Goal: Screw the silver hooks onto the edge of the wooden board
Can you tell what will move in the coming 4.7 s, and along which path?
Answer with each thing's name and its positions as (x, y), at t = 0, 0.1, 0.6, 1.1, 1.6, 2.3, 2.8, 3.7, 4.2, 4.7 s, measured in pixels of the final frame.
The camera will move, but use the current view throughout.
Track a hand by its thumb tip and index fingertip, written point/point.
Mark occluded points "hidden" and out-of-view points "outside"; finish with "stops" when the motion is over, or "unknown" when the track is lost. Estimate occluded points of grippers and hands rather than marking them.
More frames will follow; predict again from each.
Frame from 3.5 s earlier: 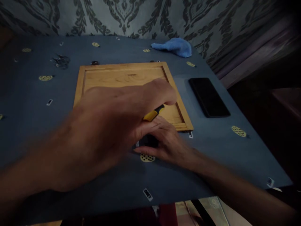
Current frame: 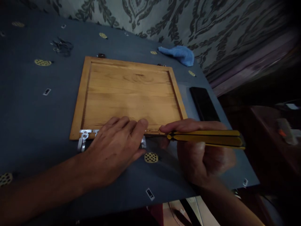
yellow and black screwdriver: hidden (186, 137) (181, 135) (177, 135) (178, 135) (175, 135) (174, 135) (183, 133) (187, 132) (182, 134)

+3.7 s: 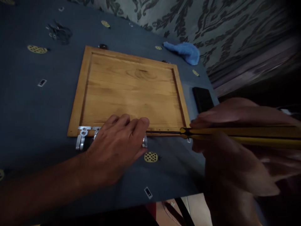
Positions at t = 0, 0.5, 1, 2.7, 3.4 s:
yellow and black screwdriver: (195, 137) (198, 135) (192, 137) (203, 131) (194, 137)

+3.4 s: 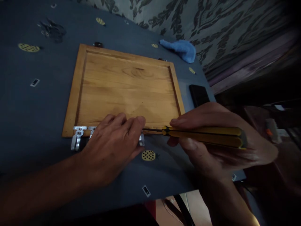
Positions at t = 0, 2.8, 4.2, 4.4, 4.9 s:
yellow and black screwdriver: (188, 134) (150, 100) (154, 94) stops
silver hook: hidden hidden (168, 166) (164, 163) (158, 139)
left hand: (136, 141)/(140, 130) (67, 44)/(63, 34) (167, 177)/(174, 161) (161, 172)/(170, 161) (154, 127)/(155, 123)
right hand: (171, 134)/(174, 127) (156, 102)/(153, 100) (167, 176)/(169, 170) (168, 172)/(167, 169) (159, 148)/(162, 151)

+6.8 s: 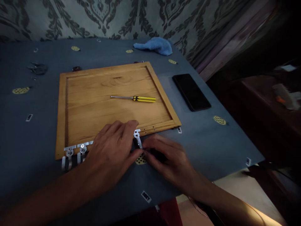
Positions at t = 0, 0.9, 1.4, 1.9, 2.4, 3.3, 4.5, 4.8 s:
right hand: (145, 150)/(140, 150) (148, 149)/(136, 141) (148, 149)/(137, 142) (148, 148)/(138, 142) (153, 146)/(143, 143) (156, 156)/(147, 159) (148, 146)/(139, 141) (148, 146)/(140, 142)

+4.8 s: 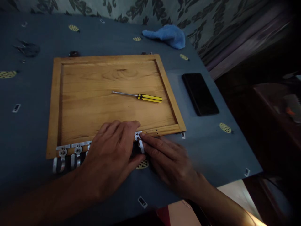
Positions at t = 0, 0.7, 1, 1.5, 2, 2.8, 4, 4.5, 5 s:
yellow and black screwdriver: (138, 96) (138, 96) (138, 96) (138, 96) (123, 92) (51, 65) hidden (83, 80) (83, 80)
small screw: hidden hidden hidden hidden hidden hidden hidden (62, 63) (145, 134)
left hand: (135, 147)/(142, 131) (134, 146)/(141, 132) (134, 147)/(140, 132) (136, 150)/(139, 136) (145, 155)/(138, 132) (143, 149)/(138, 128) (147, 147)/(142, 126) (139, 151)/(137, 132) (137, 148)/(137, 132)
right hand: (150, 151)/(141, 145) (159, 153)/(147, 155) (160, 154)/(148, 156) (159, 106)/(151, 93) (133, 93)/(130, 93) (56, 67)/(57, 58) (19, 89)/(17, 80) (52, 65)/(59, 58) (141, 136)/(143, 119)

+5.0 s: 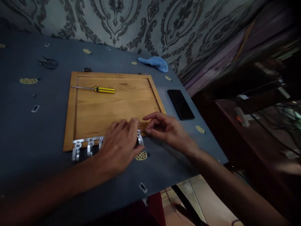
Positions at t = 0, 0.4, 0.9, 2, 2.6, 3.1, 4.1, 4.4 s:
yellow and black screwdriver: (95, 89) (95, 89) (95, 89) (95, 89) (95, 89) (95, 89) (179, 101) (176, 121)
small screw: (145, 131) (140, 131) (138, 132) stops
right hand: (143, 129)/(143, 119) (141, 132)/(138, 121) (138, 131)/(135, 121) (135, 132)/(134, 126) (147, 109)/(144, 100) (141, 103)/(141, 90) (200, 82)/(193, 93) (205, 108)/(187, 110)

